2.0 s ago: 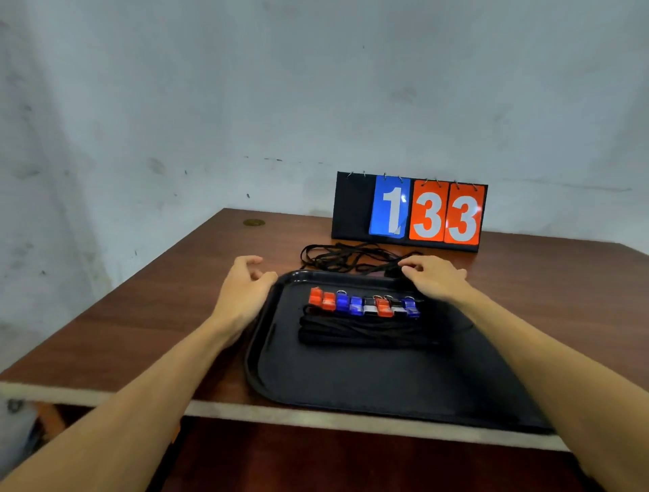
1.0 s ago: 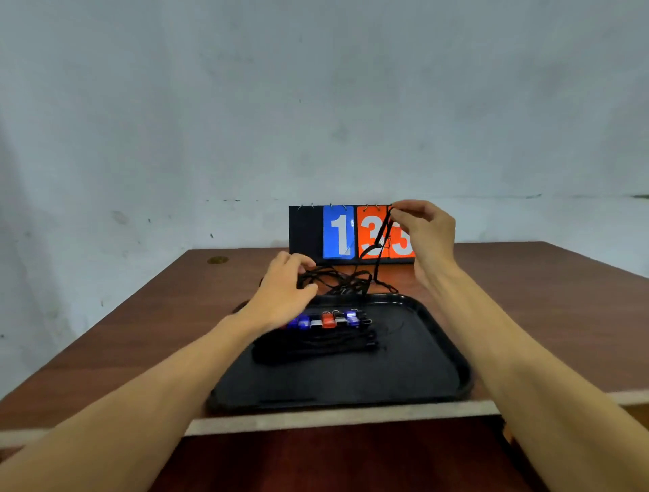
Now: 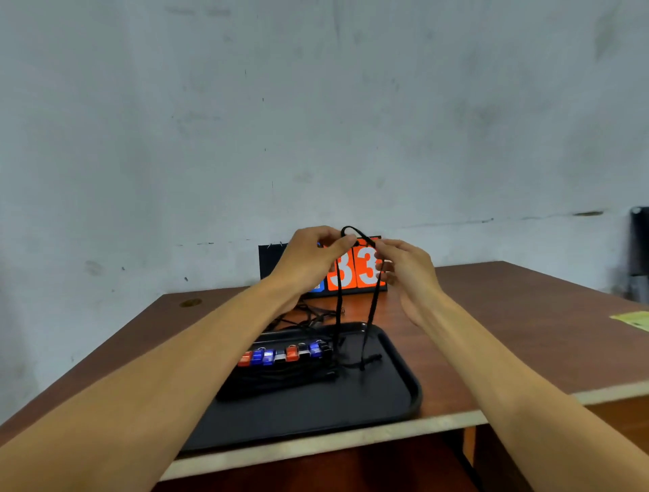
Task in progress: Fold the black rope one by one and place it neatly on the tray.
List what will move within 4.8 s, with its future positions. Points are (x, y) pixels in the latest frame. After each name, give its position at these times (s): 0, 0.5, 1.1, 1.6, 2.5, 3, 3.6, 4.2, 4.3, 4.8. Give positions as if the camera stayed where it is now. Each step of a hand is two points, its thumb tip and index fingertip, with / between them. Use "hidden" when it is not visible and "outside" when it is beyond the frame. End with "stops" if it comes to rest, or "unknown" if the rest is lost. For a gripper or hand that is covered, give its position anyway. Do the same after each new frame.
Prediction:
black rope: (361, 236) (364, 299) (326, 277) (317, 334) (309, 370) (297, 340) (279, 380) stops
left hand: (353, 231)/(353, 242) (346, 225)/(337, 231) (280, 219)/(301, 224) (267, 263)/(263, 277) (303, 354)/(290, 298) (249, 350)/(262, 344) (221, 389)/(224, 386) (220, 394)/(226, 388) (220, 393)/(226, 385) (221, 383)/(228, 378)
right hand: (378, 244)/(371, 244) (360, 241)/(331, 269) (347, 286)/(347, 319) (354, 335)/(361, 359) (295, 318)/(310, 351) (343, 323)/(335, 333) (332, 371)/(328, 374) (329, 378)/(324, 376) (328, 376)/(324, 376) (348, 356)/(335, 358)

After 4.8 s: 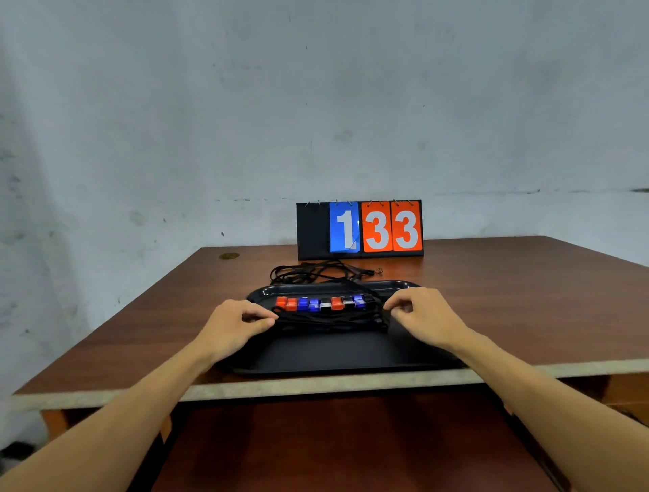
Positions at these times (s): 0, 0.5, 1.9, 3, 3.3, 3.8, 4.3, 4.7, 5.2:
black rope: hidden (352, 274) (312, 265) (312, 289) (291, 315) (334, 282) (364, 249) (342, 267) (342, 247)
left hand: (273, 323)/(280, 318) (241, 291)/(245, 289) (360, 209)/(357, 227) (351, 249)/(354, 258) (337, 234)/(349, 261) (330, 273)/(332, 245) (357, 247)/(360, 280) (372, 191)/(366, 225) (320, 197)/(327, 226)
right hand: (395, 308)/(382, 310) (366, 279)/(365, 280) (378, 194)/(371, 207) (345, 245)/(345, 226) (359, 257)/(359, 236) (362, 233)/(358, 223) (423, 218)/(405, 206) (407, 245)/(390, 256) (361, 277)/(356, 290)

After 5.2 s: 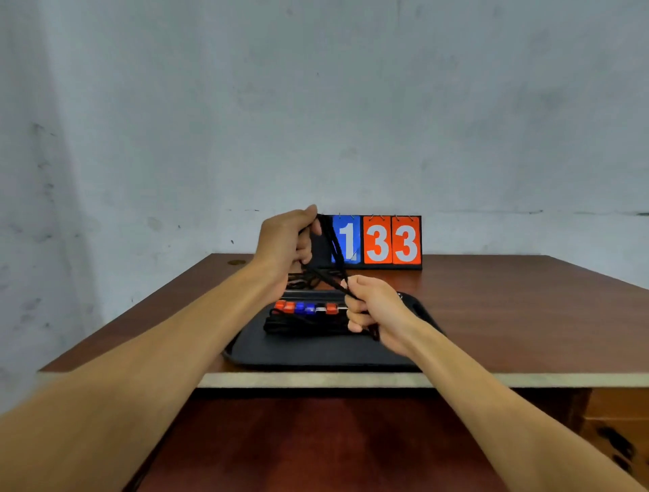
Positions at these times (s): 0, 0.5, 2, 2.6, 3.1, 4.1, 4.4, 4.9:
black rope: (333, 254) (324, 308) (320, 338) (320, 338) hidden hidden hidden hidden
black rope: hidden hidden hidden (284, 276) (285, 276) (295, 224) (324, 194) (311, 202)
left hand: (312, 208)/(317, 233) (291, 288)/(297, 288) (251, 298)/(252, 294) (249, 287)/(252, 286) (249, 288)/(254, 289) (310, 245)/(297, 216) (313, 225)/(317, 236) (302, 226)/(305, 237)
right hand: (349, 282)/(344, 293) (367, 316)/(357, 318) (362, 299)/(361, 302) (293, 273)/(298, 266) (291, 270)/(291, 270) (309, 187)/(303, 191) (357, 155)/(352, 151) (400, 185)/(396, 180)

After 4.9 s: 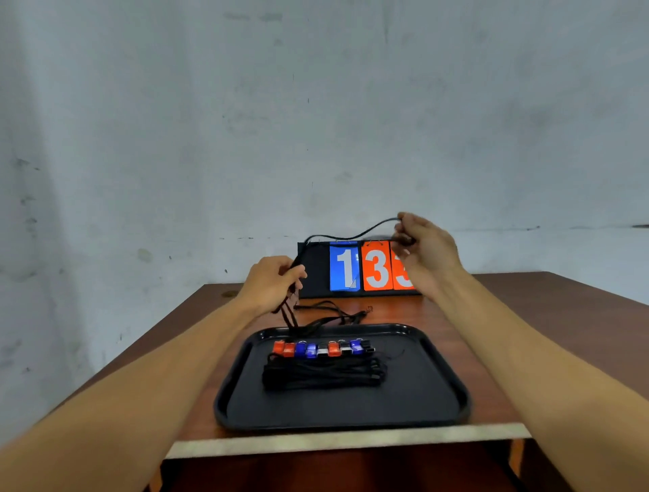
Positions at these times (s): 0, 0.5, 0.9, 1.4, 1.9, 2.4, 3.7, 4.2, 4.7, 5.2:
black rope: (309, 241) (288, 264) (256, 291) (280, 300) (289, 309) (321, 312) (324, 280) (299, 296) (320, 337) (321, 388)
left hand: (300, 265)/(303, 276) (281, 236)/(289, 241) (272, 267)/(273, 269) (296, 254)/(292, 262) (279, 280)/(281, 294) (332, 255)/(353, 283) (311, 243)/(320, 250) (279, 256)/(287, 260) (278, 319)/(286, 322) (271, 386)/(269, 382)
right hand: (402, 219)/(398, 216) (283, 280)/(288, 267) (314, 274)/(307, 281) (289, 260)/(300, 263) (330, 233)/(330, 244) (342, 205)/(331, 215) (342, 311)/(330, 329) (317, 322)/(313, 340) (361, 354)/(360, 361) (369, 389)/(375, 384)

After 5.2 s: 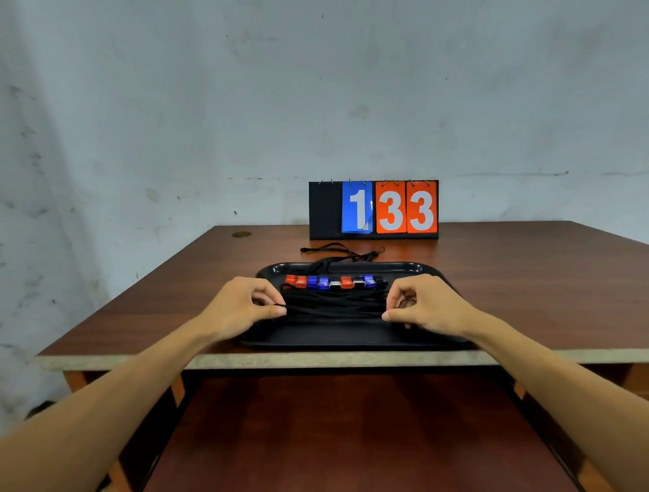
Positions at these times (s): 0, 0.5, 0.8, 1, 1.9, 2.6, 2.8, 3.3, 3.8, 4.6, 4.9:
black rope: (330, 261) (330, 261) (330, 261) (330, 261) (306, 196) (333, 184) (354, 169) (356, 178) (340, 199) (344, 240) (370, 230)
left hand: (285, 311)/(283, 308) (287, 314)/(285, 309) (286, 295)/(284, 287) (267, 280)/(272, 278) (252, 266)/(256, 263) (332, 229)/(342, 222) (330, 217)/(335, 232) (329, 167)/(344, 177) (328, 169)/(340, 177) (316, 265)/(320, 234) (329, 272)/(332, 265)
right hand: (382, 317)/(389, 312) (378, 305)/(385, 304) (375, 284)/(381, 285) (356, 265)/(354, 266) (318, 186)/(313, 181) (351, 125)/(342, 116) (404, 104)/(399, 90) (404, 178)/(395, 165) (337, 250)/(339, 228) (356, 225)/(344, 219) (374, 196)/(368, 193)

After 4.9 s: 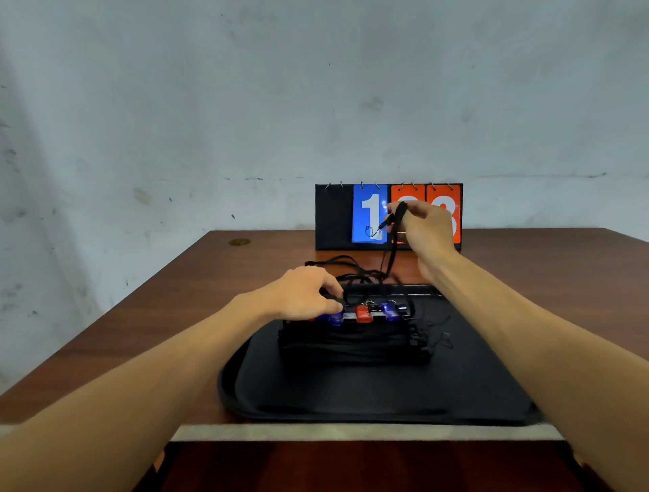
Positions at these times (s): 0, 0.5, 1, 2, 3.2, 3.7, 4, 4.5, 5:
black rope: (391, 249) (390, 263) (393, 239) (364, 290) (459, 257) (429, 254) (440, 273) (505, 260) (483, 285)
left hand: (342, 302)/(345, 291) (341, 294)/(345, 277) (410, 210)/(402, 217) (424, 204)/(425, 246) (442, 217)/(456, 234) (416, 339)/(396, 311) (433, 355)/(430, 347) (429, 353)/(422, 338) (453, 273)/(457, 290)
right hand: (397, 208)/(389, 204) (397, 209)/(390, 209) (407, 166)/(381, 165) (504, 185)/(475, 193) (438, 257)/(436, 271) (440, 262)/(434, 276) (443, 266)/(437, 280) (517, 242)/(505, 257) (472, 245)/(478, 274)

